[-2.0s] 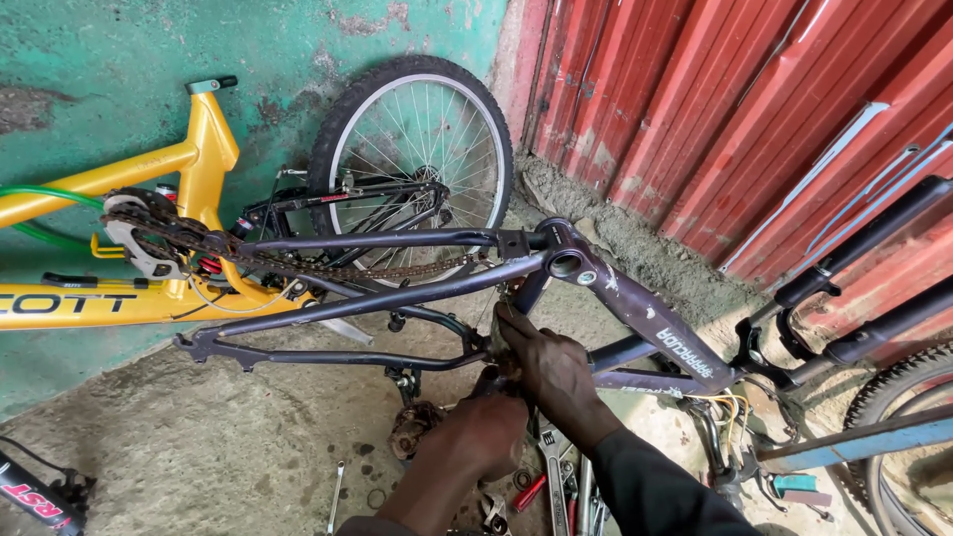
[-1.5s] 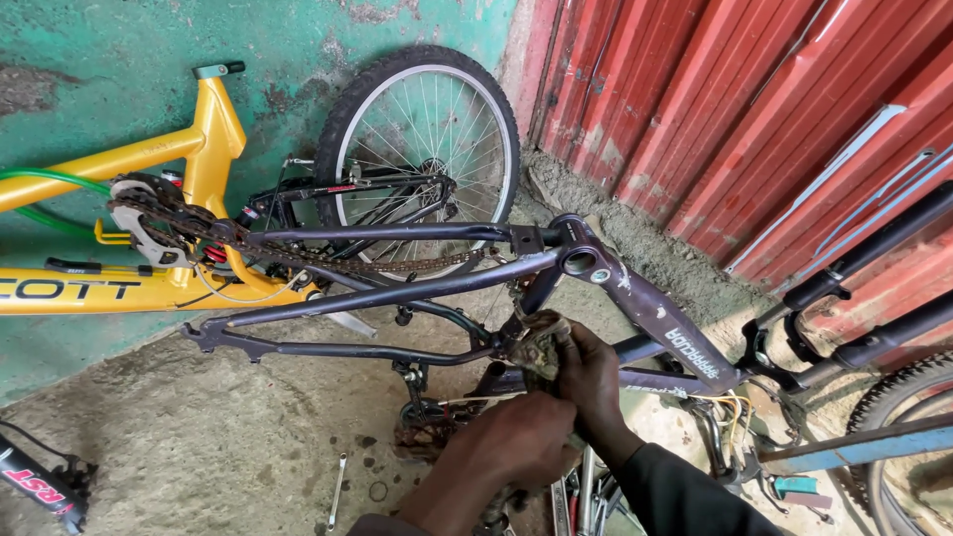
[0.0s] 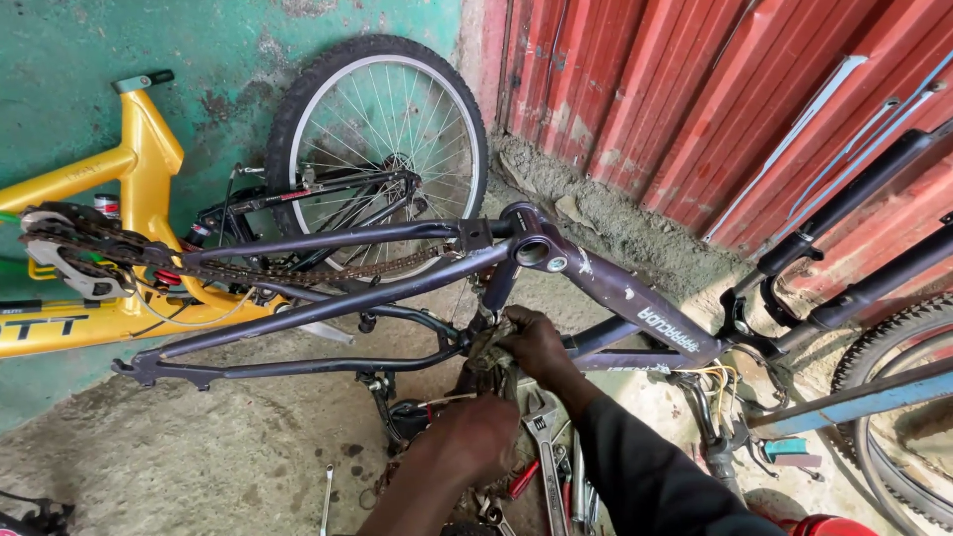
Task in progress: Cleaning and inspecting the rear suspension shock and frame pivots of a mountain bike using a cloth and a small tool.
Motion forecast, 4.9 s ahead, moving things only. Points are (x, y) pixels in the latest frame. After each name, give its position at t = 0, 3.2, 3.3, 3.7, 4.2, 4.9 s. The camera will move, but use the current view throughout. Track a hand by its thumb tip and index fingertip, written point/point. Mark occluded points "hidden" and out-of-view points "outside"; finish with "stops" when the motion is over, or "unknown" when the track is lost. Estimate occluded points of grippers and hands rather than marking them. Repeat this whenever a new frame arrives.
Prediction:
dirty dark brown rag: (493, 369) hidden (482, 500) stops
small yellow brush: hidden hidden hidden (624, 406) (548, 347) (540, 288)
left hand: (493, 454)/(492, 451) (569, 443)/(583, 420) (513, 418)/(512, 392) (435, 321)/(424, 325) (405, 312)/(389, 313) (417, 281)/(406, 291)
right hand: (504, 345)/(496, 320) outside outside (652, 431)/(635, 421) (565, 369)/(562, 351) (542, 296)/(544, 288)

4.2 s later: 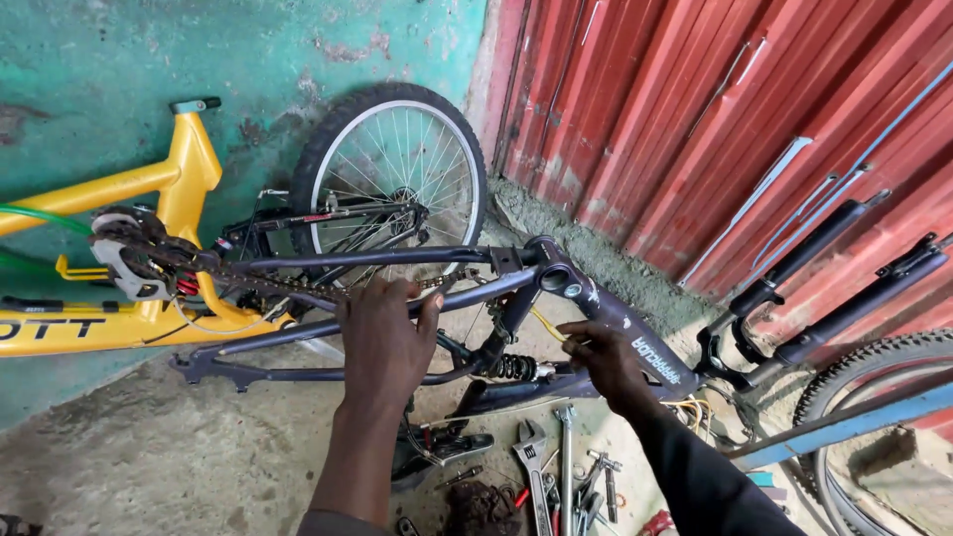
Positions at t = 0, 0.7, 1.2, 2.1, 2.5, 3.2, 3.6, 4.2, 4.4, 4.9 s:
small yellow brush: (551, 329) (541, 278) (550, 281) (539, 283) (538, 283) (540, 282) (540, 306) (497, 310) (483, 313) (480, 309)
left hand: (439, 294)/(422, 296) (447, 267)/(434, 278) (440, 260)/(430, 273) (440, 261)/(429, 272) (440, 262)/(430, 272) (441, 262)/(429, 271) (442, 262)/(429, 270) (441, 272)/(428, 287) (440, 269)/(427, 280) (440, 259)/(426, 267)
right hand: (567, 347)/(563, 332) (543, 285)/(545, 278) (556, 294)/(558, 287) (543, 286)/(541, 280) (547, 290)/(539, 288) (544, 288)/(541, 298) (556, 318)/(547, 331) (494, 327)/(482, 339) (480, 322)/(466, 335) (475, 319)/(462, 330)

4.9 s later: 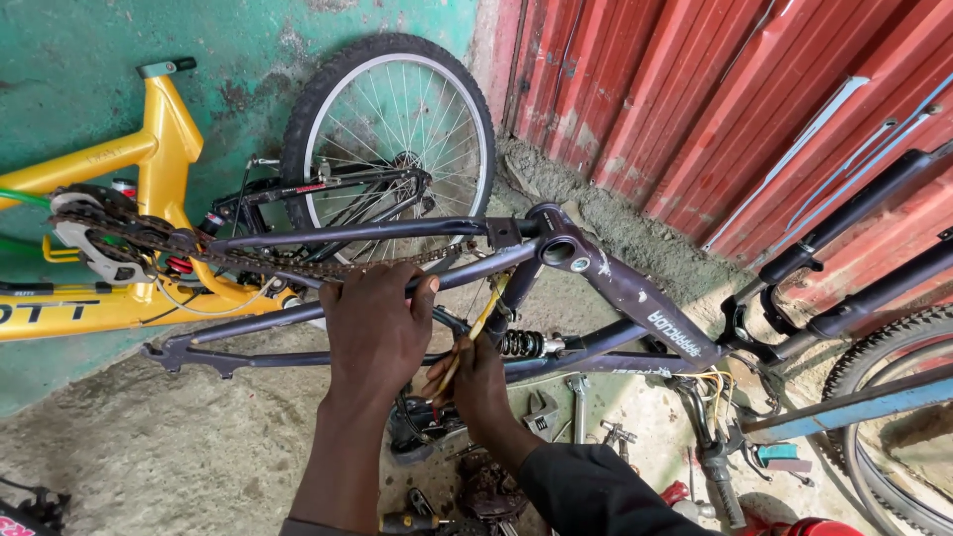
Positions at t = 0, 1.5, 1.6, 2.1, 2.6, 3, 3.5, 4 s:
small yellow brush: (478, 325) (482, 320) (481, 322) (481, 291) (492, 319) (569, 321) (659, 260) hidden
left hand: (432, 273)/(419, 279) (434, 280)/(420, 288) (435, 272)/(423, 280) (434, 274)/(422, 281) (427, 288)/(417, 297) (423, 282)/(421, 285) (466, 282)/(447, 284) (473, 274)/(460, 282)
right hand: (472, 335)/(457, 346) (473, 331)/(459, 342) (471, 335)/(457, 346) (477, 316)/(469, 336) (500, 349)/(493, 375) (604, 342)/(602, 355) (691, 276)/(680, 279) (546, 242)/(540, 240)

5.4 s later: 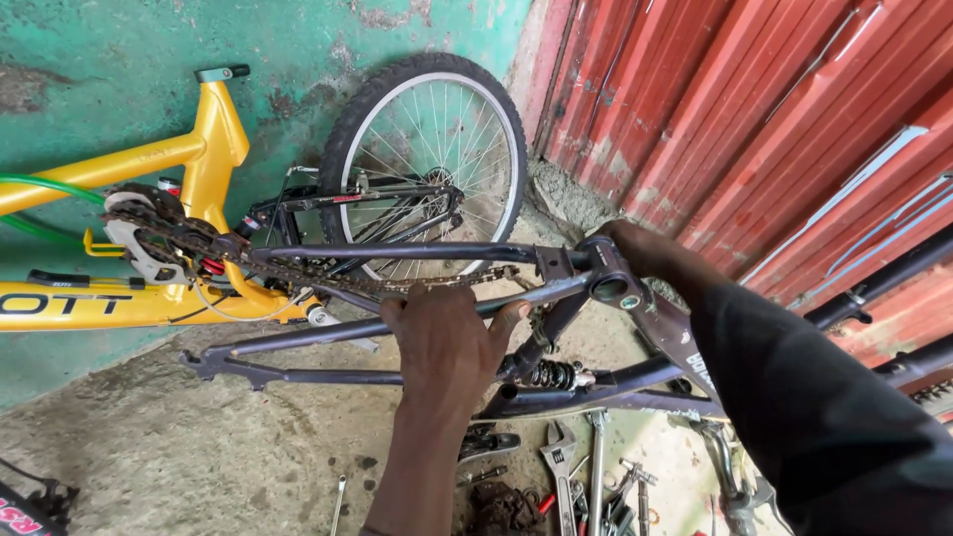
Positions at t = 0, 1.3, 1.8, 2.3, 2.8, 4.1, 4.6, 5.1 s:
right hand: (593, 261)/(588, 267) (580, 250)/(574, 269) (595, 254)/(589, 272) (611, 275)/(611, 284) (613, 263)/(613, 281) (600, 342)/(596, 362) (577, 332)/(580, 347) (585, 343)/(585, 362)

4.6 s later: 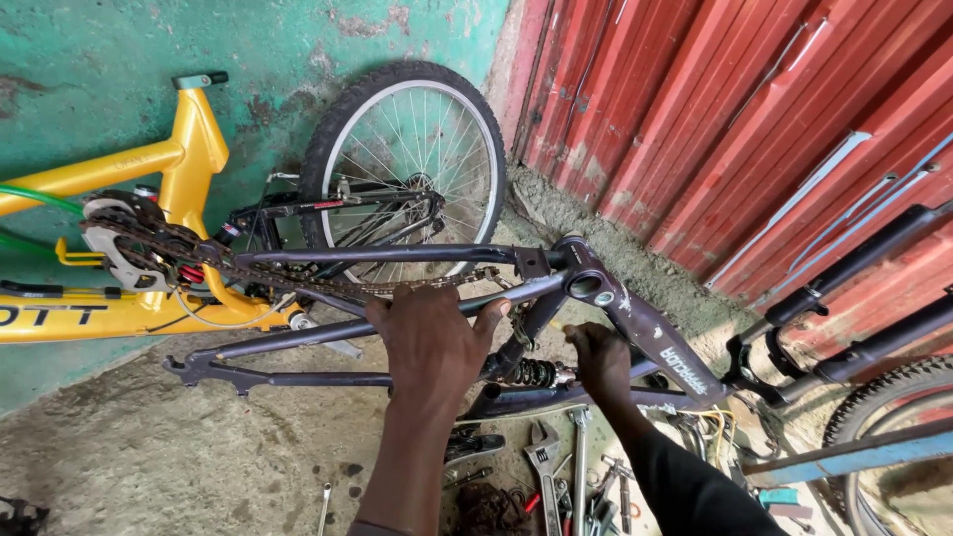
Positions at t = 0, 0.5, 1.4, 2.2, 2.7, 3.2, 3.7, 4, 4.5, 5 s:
small yellow brush: (560, 326) (563, 332) hidden hidden hidden (544, 335) (555, 327) (557, 336) (551, 347) (554, 352)
right hand: (561, 328)/(564, 342) (569, 338)/(569, 357) (563, 318)/(560, 330) (561, 315)/(565, 340) (557, 317)/(565, 337) (546, 348)/(540, 355) (557, 342)/(549, 348) (564, 351)/(568, 375) (556, 365)/(566, 390) (575, 355)/(580, 381)

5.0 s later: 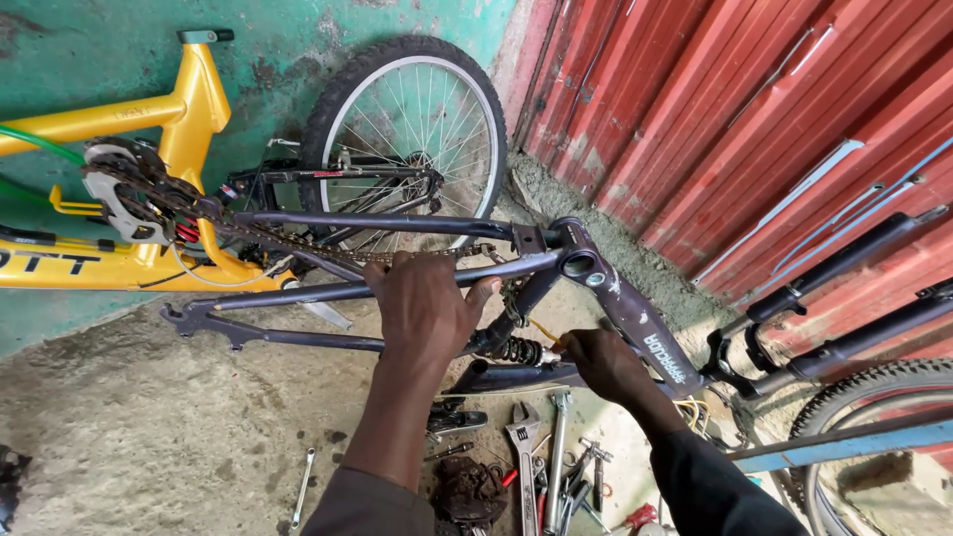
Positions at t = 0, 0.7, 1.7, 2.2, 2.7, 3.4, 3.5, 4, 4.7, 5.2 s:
dirty dark brown rag: (469, 490) (469, 490) (469, 490) (469, 490) (469, 490) (497, 468) (510, 451) (493, 364) (530, 412) (496, 341)
small yellow brush: (545, 332) (501, 342) (605, 428) outside hidden hidden hidden hidden hidden hidden
left hand: (489, 280)/(448, 275) (488, 275)/(451, 276) (475, 274)/(443, 277) (557, 287)/(530, 297) (475, 281)/(423, 290) (481, 279)/(447, 276) (480, 279)/(447, 272) (480, 283)/(445, 280) (482, 283)/(451, 274) (490, 277)/(457, 266)
right hand: (565, 335)/(568, 362) (526, 382)/(522, 372) (630, 438)/(632, 447) (728, 523)/(709, 518) (541, 438)/(553, 439) (558, 445)/(532, 437) (590, 418)/(560, 403) (516, 366)/(521, 341) (572, 391)/(578, 378) (473, 325)/(519, 310)

